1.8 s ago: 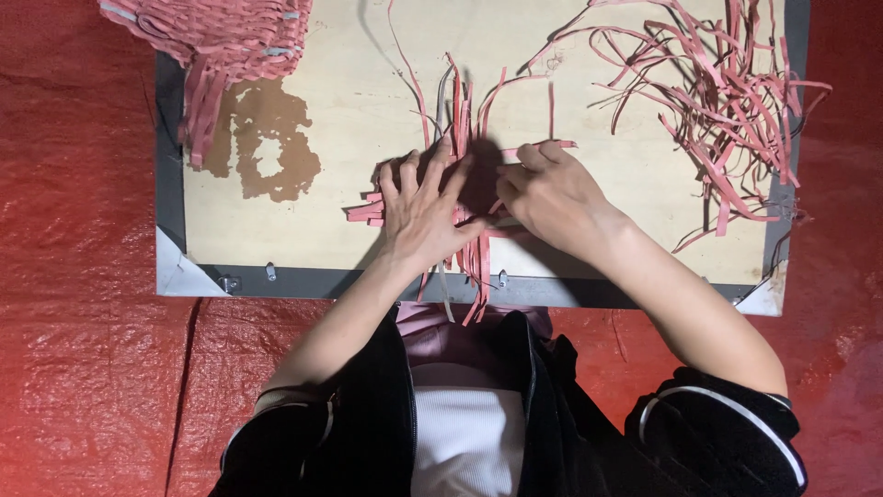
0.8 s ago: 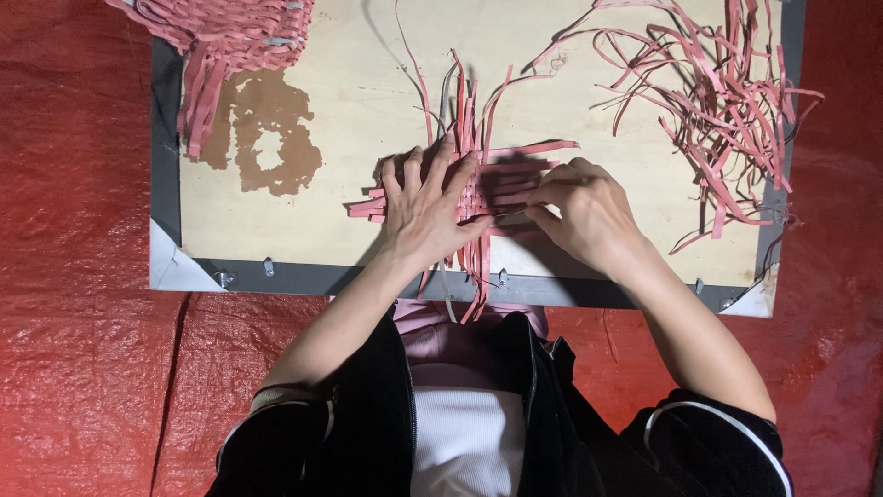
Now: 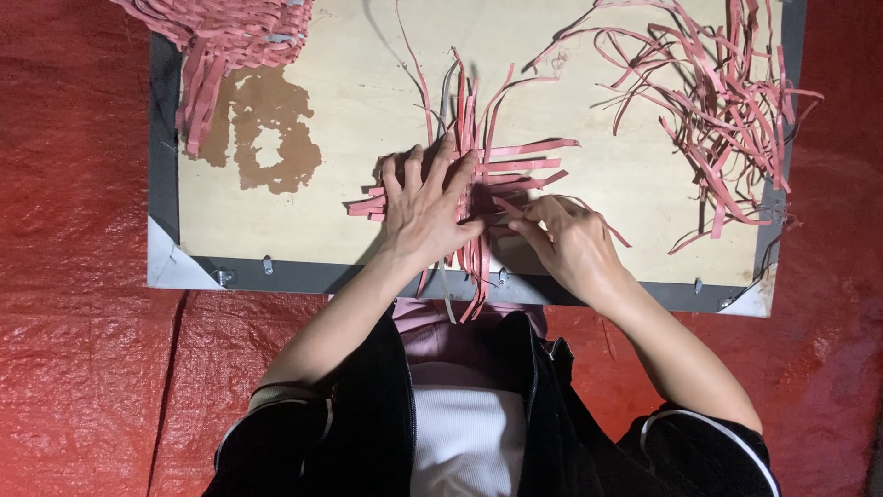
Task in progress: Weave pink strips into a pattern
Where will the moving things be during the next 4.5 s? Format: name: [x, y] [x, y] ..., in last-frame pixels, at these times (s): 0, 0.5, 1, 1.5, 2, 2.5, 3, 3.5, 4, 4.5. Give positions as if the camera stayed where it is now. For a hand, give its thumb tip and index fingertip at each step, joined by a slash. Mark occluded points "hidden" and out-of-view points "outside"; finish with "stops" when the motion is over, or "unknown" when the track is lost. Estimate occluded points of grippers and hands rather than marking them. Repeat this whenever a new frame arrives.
left hand: [480, 225]/[473, 155] [481, 220]/[471, 157] [486, 218]/[471, 158] [484, 220]/[472, 159] [483, 220]/[470, 162] [487, 223]/[470, 163] [487, 223]/[466, 175] [484, 219]/[466, 167] [485, 219]/[470, 158] [483, 219]/[469, 157]
right hand: [518, 222]/[532, 220] [527, 202]/[524, 209] [516, 185]/[506, 188] [510, 199]/[502, 160] [488, 191]/[482, 167] [508, 170]/[501, 164] [509, 159]/[501, 161] [533, 171]/[532, 183] [528, 183]/[542, 191] [529, 186]/[531, 193]

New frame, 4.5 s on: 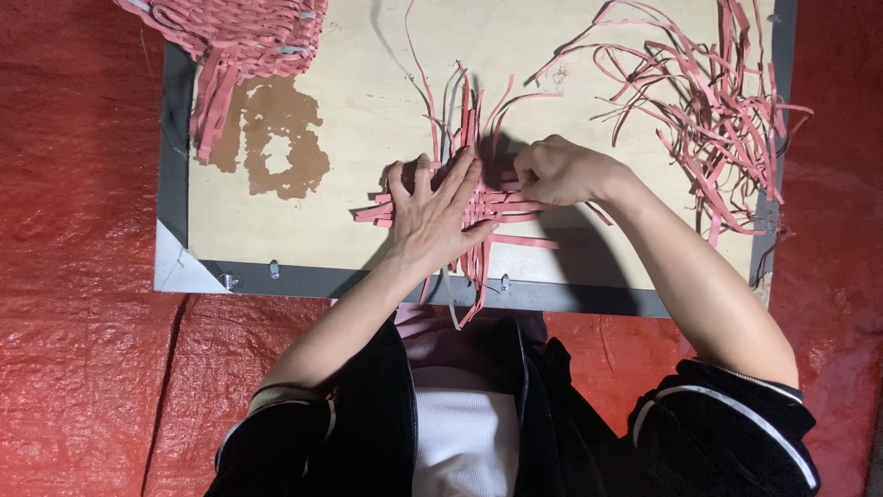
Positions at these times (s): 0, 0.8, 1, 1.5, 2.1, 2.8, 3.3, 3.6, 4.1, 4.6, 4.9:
right hand: [533, 191]/[536, 198] [517, 179]/[509, 180] [522, 187]/[524, 187] [516, 161]/[516, 157] [527, 142]/[529, 151] [542, 131]/[547, 137] [530, 150]/[530, 153] [538, 165]/[539, 171] [516, 141]/[510, 143] [497, 141]/[486, 128] [513, 180]/[507, 140]

